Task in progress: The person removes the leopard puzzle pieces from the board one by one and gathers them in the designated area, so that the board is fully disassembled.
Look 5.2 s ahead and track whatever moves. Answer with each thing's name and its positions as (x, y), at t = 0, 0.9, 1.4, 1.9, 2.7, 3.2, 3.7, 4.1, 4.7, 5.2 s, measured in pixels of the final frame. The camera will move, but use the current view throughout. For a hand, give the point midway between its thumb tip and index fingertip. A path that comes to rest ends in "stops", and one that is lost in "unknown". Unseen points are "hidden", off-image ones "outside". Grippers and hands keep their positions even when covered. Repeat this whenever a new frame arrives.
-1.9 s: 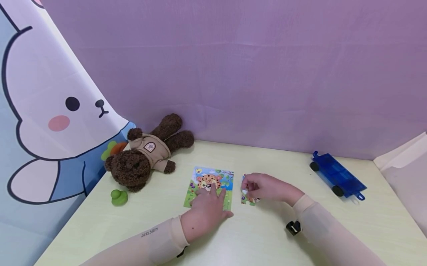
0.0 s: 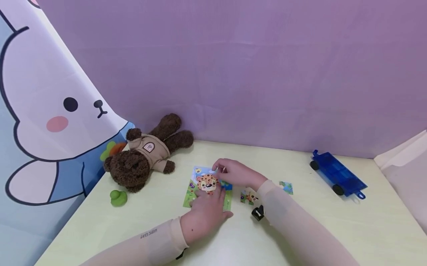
right hand: (212, 174) (205, 180) (207, 183) (207, 182) (207, 184) (207, 182) (207, 183) (208, 181) (208, 181) (211, 176)

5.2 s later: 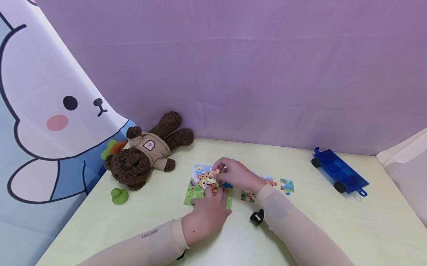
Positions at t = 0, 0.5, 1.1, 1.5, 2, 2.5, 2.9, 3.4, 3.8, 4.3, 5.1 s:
puzzle piece with leopard face: (211, 177) (228, 164) (259, 172) (266, 188) (267, 197) stops
right hand: (212, 174) (227, 160) (256, 168) (265, 182) (266, 192) (265, 193) (265, 192) (261, 185) (243, 178) (218, 176) (214, 179)

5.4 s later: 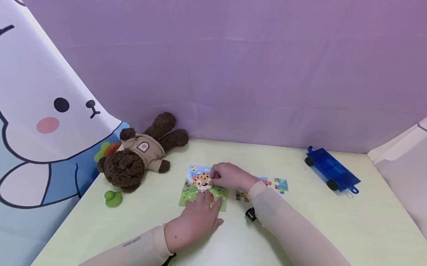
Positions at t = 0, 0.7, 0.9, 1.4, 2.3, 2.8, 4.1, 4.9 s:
blue-green puzzle piece with orange spots: (221, 188) (221, 188) (221, 188) (219, 184) (237, 179) (262, 180) (283, 203) (283, 202)
right hand: (209, 182) (209, 183) (210, 183) (211, 185) (233, 174) (256, 176) (277, 199) (276, 195)

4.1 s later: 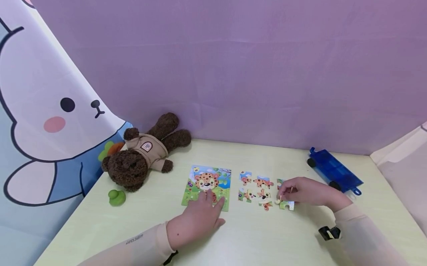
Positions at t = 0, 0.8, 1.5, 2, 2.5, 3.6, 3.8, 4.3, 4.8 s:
right hand: (279, 200) (278, 195) (251, 185) (209, 184) (191, 186) (194, 193) (193, 193) (192, 192) (191, 190)

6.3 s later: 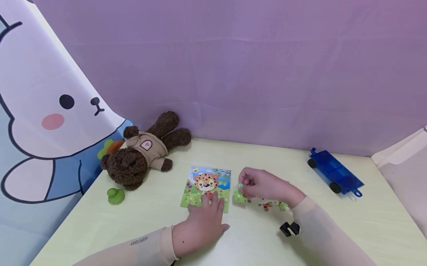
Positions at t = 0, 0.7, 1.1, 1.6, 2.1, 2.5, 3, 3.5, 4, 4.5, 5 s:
green corner puzzle piece: (240, 196) (244, 212) stops
right hand: (240, 188) (243, 206) (243, 206) (242, 197) (228, 178) (210, 178) (202, 187) (203, 192) (203, 192) (201, 194) (200, 202)

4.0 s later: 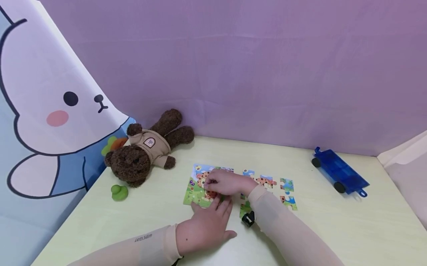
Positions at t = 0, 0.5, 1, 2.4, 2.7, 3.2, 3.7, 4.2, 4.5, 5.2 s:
green puzzle piece with leopard body: (207, 199) (207, 198) (206, 196) (207, 181) (219, 175) (249, 174) (267, 194) (270, 218) stops
right hand: (205, 189) (204, 192) (202, 200) (206, 184) (218, 179) (245, 180) (260, 194) (264, 218) (262, 219) (261, 215)

